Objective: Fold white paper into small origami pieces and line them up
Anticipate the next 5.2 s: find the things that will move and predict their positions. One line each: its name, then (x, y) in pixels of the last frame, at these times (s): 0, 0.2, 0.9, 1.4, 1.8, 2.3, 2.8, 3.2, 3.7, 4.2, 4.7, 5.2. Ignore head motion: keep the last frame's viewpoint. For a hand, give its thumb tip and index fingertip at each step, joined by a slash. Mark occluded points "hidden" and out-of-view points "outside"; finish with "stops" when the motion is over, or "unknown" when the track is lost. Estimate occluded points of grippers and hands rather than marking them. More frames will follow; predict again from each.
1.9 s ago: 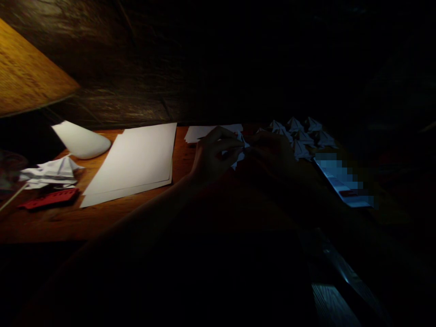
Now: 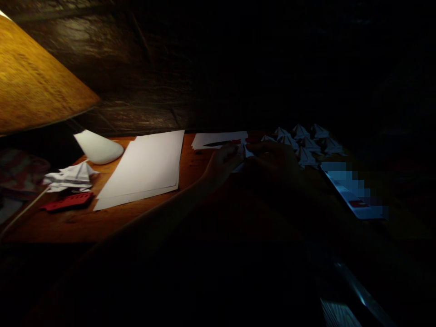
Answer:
white origami piece: (245, 156) (244, 158) (243, 165) (245, 164) (245, 162) (246, 157) (244, 152) (244, 152) (245, 152) (245, 150) (250, 145) (251, 148)
left hand: (244, 154)/(242, 159) (246, 154)/(242, 161) (244, 161)/(238, 165) (248, 161)/(242, 164) (255, 160)/(245, 163) (253, 158)/(245, 160) (249, 157)/(241, 163) (248, 160)/(241, 163) (252, 162)/(243, 161) (248, 158)/(241, 158) (242, 156)/(238, 143) (243, 158)/(242, 153)
right hand: (246, 159)/(247, 150) (245, 159)/(245, 151) (246, 164)/(248, 156) (248, 163)/(254, 161) (249, 161)/(254, 157) (250, 152)/(254, 157) (247, 155)/(247, 158) (245, 155)/(248, 160) (247, 153)/(255, 161) (246, 160)/(249, 158) (250, 156)/(258, 153) (245, 161)/(247, 151)

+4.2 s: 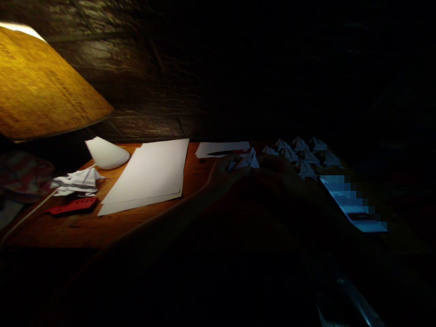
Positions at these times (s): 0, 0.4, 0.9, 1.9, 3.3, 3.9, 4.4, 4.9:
left hand: (251, 168)/(245, 168) (245, 166)/(242, 154) (246, 169)/(245, 163) (245, 168)/(242, 167) (250, 165)/(244, 155) (250, 165)/(236, 151) stops
right hand: (250, 171)/(253, 169) (253, 167)/(260, 164) (248, 172)/(251, 162) (246, 173)/(246, 159) (247, 174)/(252, 165) (249, 167)/(253, 168) (248, 168)/(257, 171) (248, 166)/(259, 172)

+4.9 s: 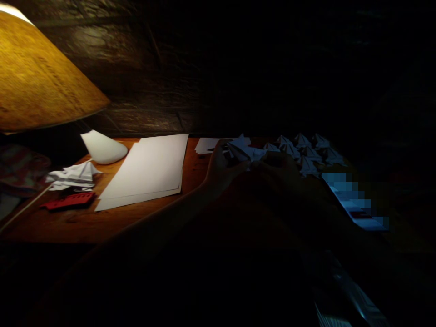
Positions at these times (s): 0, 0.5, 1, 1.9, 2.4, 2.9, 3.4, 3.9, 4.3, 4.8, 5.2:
white origami piece: (246, 151) (245, 151) (249, 158) (251, 161) (250, 163) (248, 167) (248, 166) (250, 165) (255, 160) stops
left hand: (252, 163)/(237, 144) (255, 163)/(238, 142) (248, 151)/(241, 149) (252, 163)/(242, 165) (257, 164)/(246, 167) (254, 163)/(246, 166) (251, 153)/(245, 161) (253, 165)/(241, 170) (253, 163)/(245, 153) (252, 165)/(243, 152) (248, 156)/(245, 156)
right hand: (249, 163)/(260, 169) (251, 162)/(258, 169) (250, 170)/(261, 171) (251, 165)/(259, 170) (248, 170)/(259, 171) (248, 171)/(258, 173) (252, 167)/(262, 169) (254, 166)/(263, 168) (259, 161)/(268, 163) stops

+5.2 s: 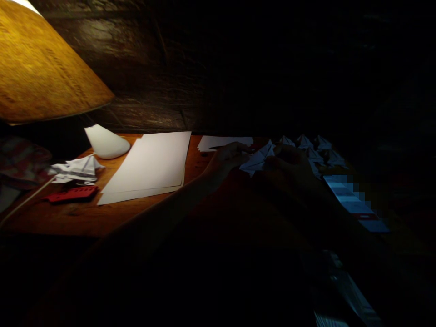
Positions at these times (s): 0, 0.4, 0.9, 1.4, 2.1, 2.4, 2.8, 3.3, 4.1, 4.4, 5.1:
white origami piece: (258, 159) (262, 154) (257, 155) (253, 167) (249, 167) (246, 168) (244, 168) (246, 168) (248, 166) stops
left hand: (252, 154)/(249, 155) (254, 159)/(246, 165) (245, 150)/(240, 156) (255, 155)/(247, 161) (246, 156)/(243, 162) (244, 155)/(240, 162) (243, 157)/(243, 161) (245, 154)/(242, 162) (249, 150)/(243, 161) (250, 152)/(241, 163) (256, 158)/(249, 164)
right hand: (266, 159)/(275, 162) (267, 154)/(278, 159) (260, 161)/(270, 163) (252, 172)/(258, 169) (254, 165)/(250, 157) (256, 167)/(245, 160) (255, 169)/(244, 161) (255, 169)/(245, 162) (254, 167)/(253, 160) (252, 165)/(257, 175) (253, 166)/(263, 175)

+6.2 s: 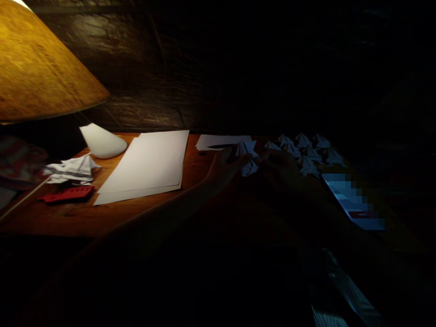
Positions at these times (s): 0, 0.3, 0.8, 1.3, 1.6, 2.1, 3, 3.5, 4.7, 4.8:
white origami piece: (247, 159) (247, 155) (251, 154) (249, 161) (251, 171) (246, 183) (243, 180) hidden (242, 171) (242, 171)
left hand: (255, 155)/(248, 154) (255, 157)/(250, 159) (256, 161)/(250, 162) (254, 171)/(248, 167) (241, 160)/(233, 160) (247, 184)/(253, 180) (243, 178)/(244, 177) (241, 183)/(247, 185) (236, 194)/(245, 185) (235, 194)/(246, 185)
right hand: (252, 160)/(262, 167) (255, 155)/(258, 164) (254, 159)/(259, 165) (254, 162)/(257, 166) (256, 170)/(257, 173) (259, 167)/(255, 167) (260, 178)/(248, 177) (255, 181)/(243, 180) (256, 184)/(241, 176) (256, 184)/(241, 176)

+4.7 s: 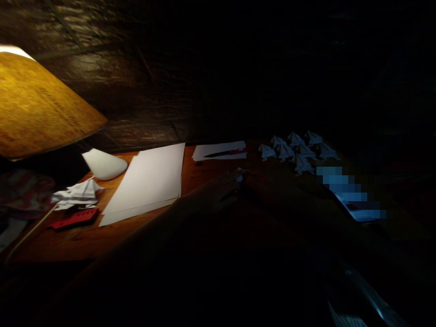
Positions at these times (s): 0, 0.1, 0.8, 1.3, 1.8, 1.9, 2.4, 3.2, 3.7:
white origami piece: (239, 176) (239, 177) (239, 182) stops
left hand: (235, 200)/(243, 190) (235, 200)/(244, 189) (233, 187)/(243, 189) (235, 187)/(240, 187) (232, 189)/(239, 191) (225, 190)/(240, 191) (228, 191)/(241, 192) (228, 190)/(244, 181) (235, 192)/(244, 182)
right hand: (254, 188)/(238, 181) (254, 188)/(238, 182) (251, 183)/(243, 184) (249, 184)/(243, 184) (251, 185)/(246, 186) (250, 185)/(246, 186) (249, 189)/(245, 189) (252, 192)/(250, 194) (249, 190)/(246, 189)

